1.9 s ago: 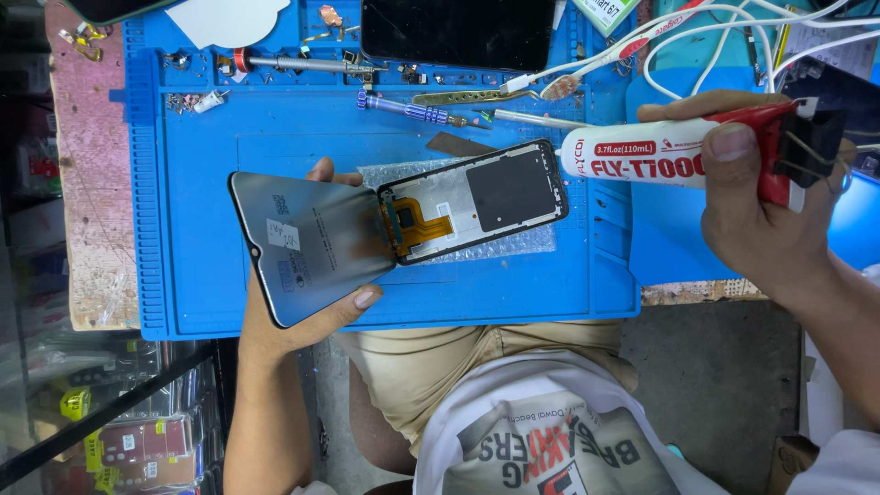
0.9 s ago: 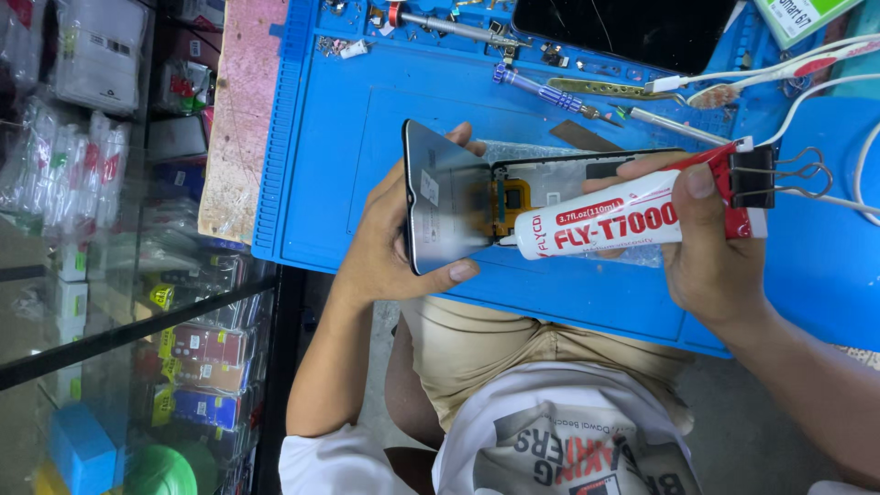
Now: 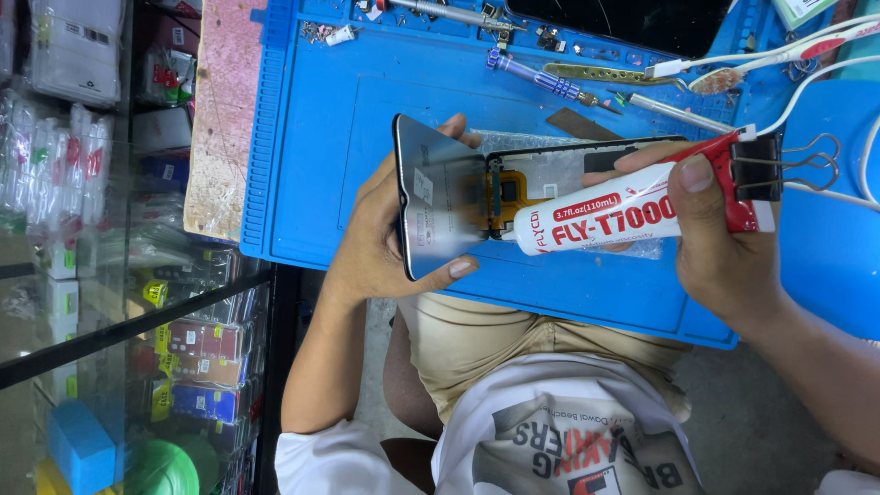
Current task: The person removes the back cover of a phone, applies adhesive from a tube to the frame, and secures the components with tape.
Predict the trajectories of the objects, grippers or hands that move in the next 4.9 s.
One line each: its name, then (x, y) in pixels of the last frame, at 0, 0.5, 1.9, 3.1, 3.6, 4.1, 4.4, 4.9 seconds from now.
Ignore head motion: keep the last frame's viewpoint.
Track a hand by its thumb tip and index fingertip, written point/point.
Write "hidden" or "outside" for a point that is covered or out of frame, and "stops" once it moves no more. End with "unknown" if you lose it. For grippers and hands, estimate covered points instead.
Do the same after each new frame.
white and red FLY-T7000 glue tube: (635, 206) (648, 203) (679, 198) (709, 192) (737, 196) (760, 196) (785, 193) (819, 187)
phone display panel: (439, 195) (441, 200) (432, 200) (414, 205) (412, 204) (412, 200) (410, 197) (397, 197)
left hand: (476, 264)/(451, 140) (479, 266)/(460, 146) (474, 266)/(460, 152) (459, 258)/(433, 126) (457, 258)/(430, 128) (457, 259)/(433, 126) (458, 256)/(434, 124) (454, 253)/(427, 126)
right hand: (687, 167)/(632, 166) (698, 164)/(650, 162) (741, 156)/(677, 161) (768, 146)/(704, 155) (796, 147)/(726, 159) (822, 153)/(751, 157) (849, 150)/(767, 159) (873, 147)/(800, 154)

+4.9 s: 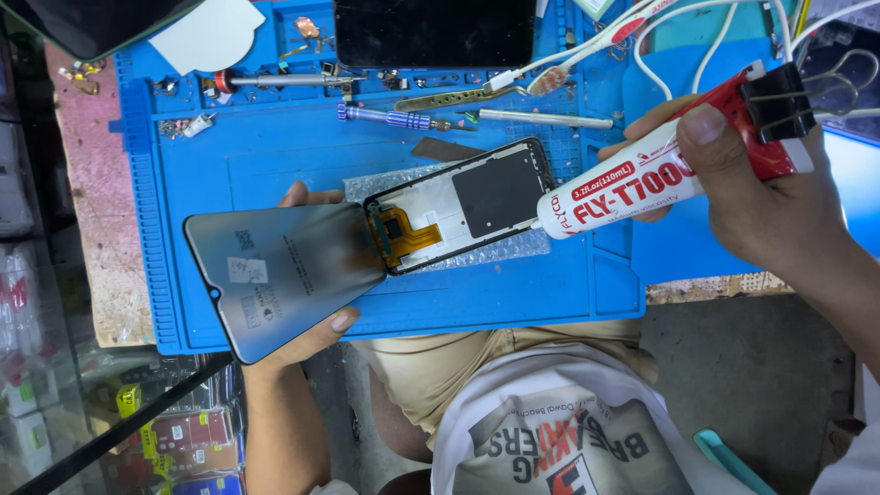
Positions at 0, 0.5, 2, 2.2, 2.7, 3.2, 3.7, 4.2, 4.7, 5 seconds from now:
white and red FLY-T7000 glue tube: (660, 168) (686, 162) (690, 155) (692, 153) (686, 151) (690, 152) (691, 139) (689, 143) (689, 132) (699, 152)
right hand: (682, 128)/(643, 136) (717, 118)/(668, 127) (714, 111)/(670, 117) (712, 111)/(671, 116) (707, 108)/(661, 118) (704, 112)/(664, 116) (719, 98)/(672, 104) (710, 99)/(664, 106) (715, 85)/(670, 94) (722, 123)/(680, 122)

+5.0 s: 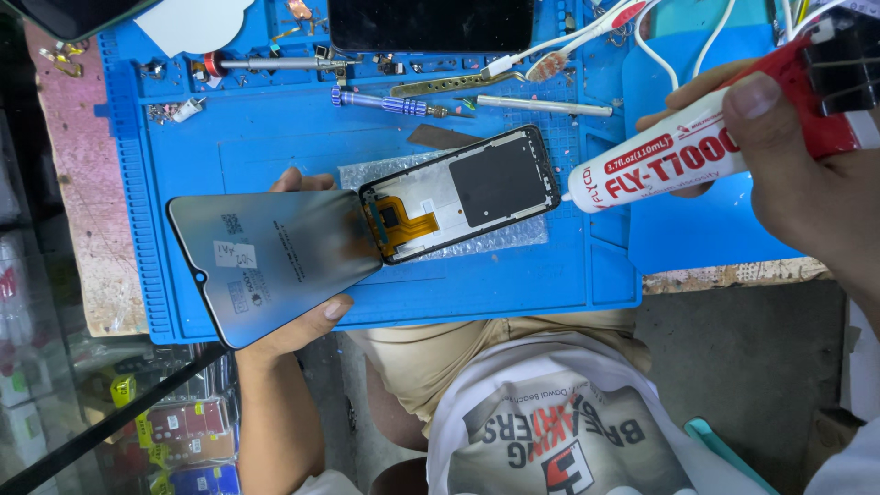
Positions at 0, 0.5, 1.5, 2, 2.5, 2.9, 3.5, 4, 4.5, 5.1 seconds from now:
white and red FLY-T7000 glue tube: (708, 140) (695, 83) (260, 141) (241, 200) (223, 216) (218, 228) (206, 230) (201, 227) (196, 224) (203, 201)
phone display panel: (272, 261) (309, 269) (393, 235) (399, 235) (405, 226) (408, 223) (411, 218) (411, 215) (408, 212) (398, 208)
left hand: (346, 301)/(290, 186) (361, 324)/(278, 200) (453, 213)/(418, 165) (465, 183)/(419, 140) (457, 169)/(426, 133) (462, 172)/(411, 123) (467, 171)/(419, 117) (469, 171)/(417, 117) (465, 161)/(415, 115) (459, 165)/(399, 119)
right hand: (735, 110)/(688, 111) (777, 114)/(708, 82) (116, 53)/(208, 81) (134, 165)/(209, 167) (114, 188)/(193, 181) (109, 203)/(187, 191) (91, 208)/(179, 191) (82, 205)/(172, 189) (74, 201)/(167, 184) (71, 175)/(181, 154)

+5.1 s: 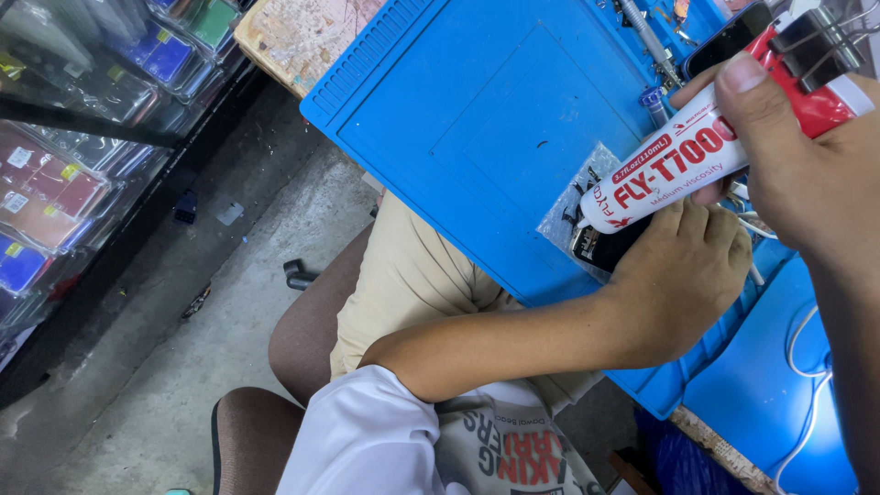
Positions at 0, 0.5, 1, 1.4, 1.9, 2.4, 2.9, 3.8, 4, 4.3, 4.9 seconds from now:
white and red FLY-T7000 glue tube: (696, 148) (702, 156) (707, 147) (714, 138) (724, 120) (723, 117) (730, 104) (732, 105) stops
phone display panel: (616, 247) (617, 253) (621, 249) (624, 246) (628, 236) (626, 236) (625, 232) (618, 229) stops
right hand: (737, 67)/(693, 107) (740, 69)/(695, 110) (748, 62)/(703, 102) (760, 51)/(710, 93) (781, 33)/(717, 80) (775, 29)/(716, 82) (805, 31)/(744, 81) (814, 41)/(750, 83) (811, 43)/(748, 83) (810, 47)/(748, 82) (806, 48)/(750, 86)

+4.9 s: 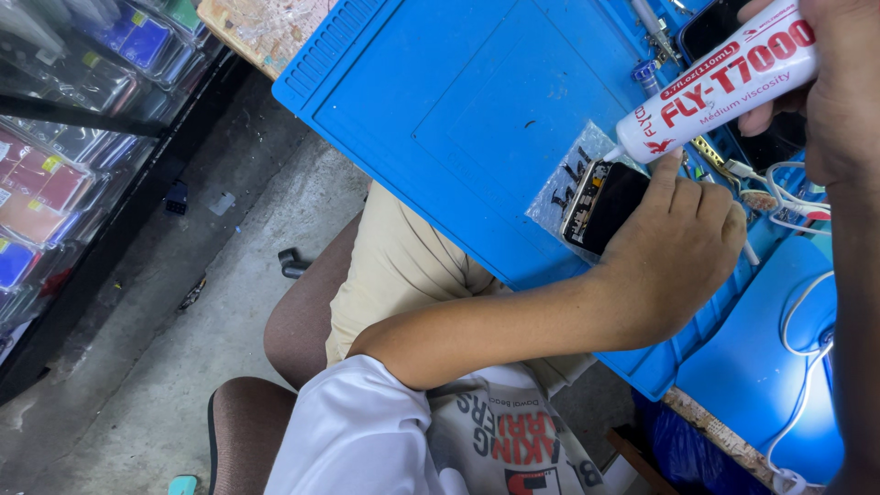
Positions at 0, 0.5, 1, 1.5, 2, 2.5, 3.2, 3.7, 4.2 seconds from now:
white and red FLY-T7000 glue tube: (747, 69) (749, 64) outside (613, 15) (636, 29) (636, 29) (636, 29) (636, 29) (625, 8)
phone display panel: (619, 206) (618, 205) (627, 228) (655, 255) (671, 258) (658, 260) (644, 256) (670, 259) (670, 259)
left hand: (709, 251)/(719, 199) (710, 251)/(716, 201) (688, 257)/(711, 216) (658, 280)/(725, 221) (669, 308)/(749, 225) (604, 228)/(648, 172) (587, 236)/(621, 184) (600, 204)/(620, 169) outside
right hand: (824, 2)/(760, 47) (833, 6)/(761, 42) (670, 45)/(707, 26) (565, 66)/outside (677, 325)/(725, 257) (662, 323)/(699, 263) (649, 316)/(680, 261) (688, 301)/(706, 255) outside

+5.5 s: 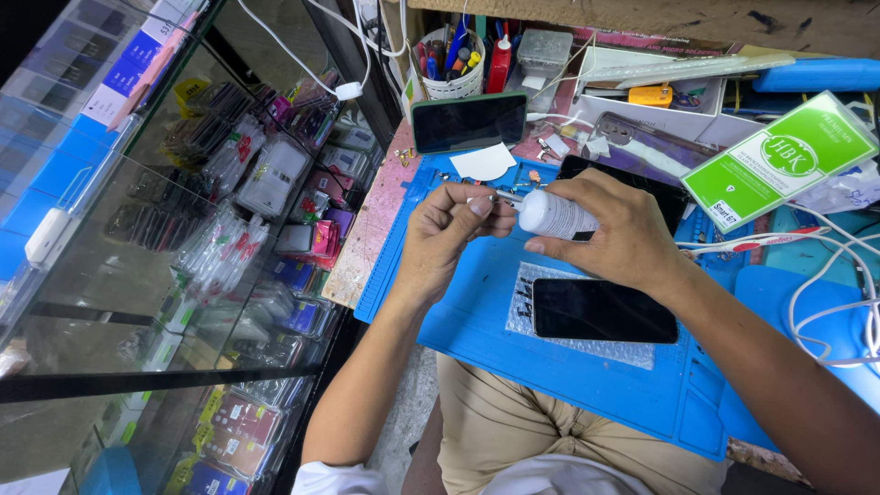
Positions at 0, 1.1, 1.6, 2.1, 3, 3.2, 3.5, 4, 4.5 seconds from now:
white and red FLY-T7000 glue tube: (564, 216) (467, 205) (493, 199) stops
phone display panel: (605, 311) (605, 311) (649, 310) (631, 321) (610, 273) (617, 277) (613, 266) (592, 338) (581, 329)
phone body frame: (605, 311) (605, 311) (593, 322) (581, 322) (565, 256) (573, 258) (572, 249) (552, 337) (545, 333)
small white glue cap: (480, 206) hidden (433, 225) stops
bubble wrap sheet: (571, 342) (571, 342) (571, 342) (618, 349) (576, 349) (584, 351) (586, 346) (615, 315) (615, 315)
left hand: (480, 202)/(491, 199) (454, 231)/(437, 203) (577, 326)/(593, 276) (581, 365)/(577, 332) (597, 286)/(592, 298) (595, 281)/(595, 302) (595, 288)/(592, 294) (554, 324)/(547, 293) (541, 312)/(536, 287)
right hand: (530, 251)/(547, 191) (682, 315)/(678, 279) (693, 413)/(692, 379) (707, 380)/(719, 343) (615, 284)/(591, 298) (619, 281)/(601, 300) (623, 293)/(608, 301) (631, 394)/(631, 327) (615, 380)/(605, 317)

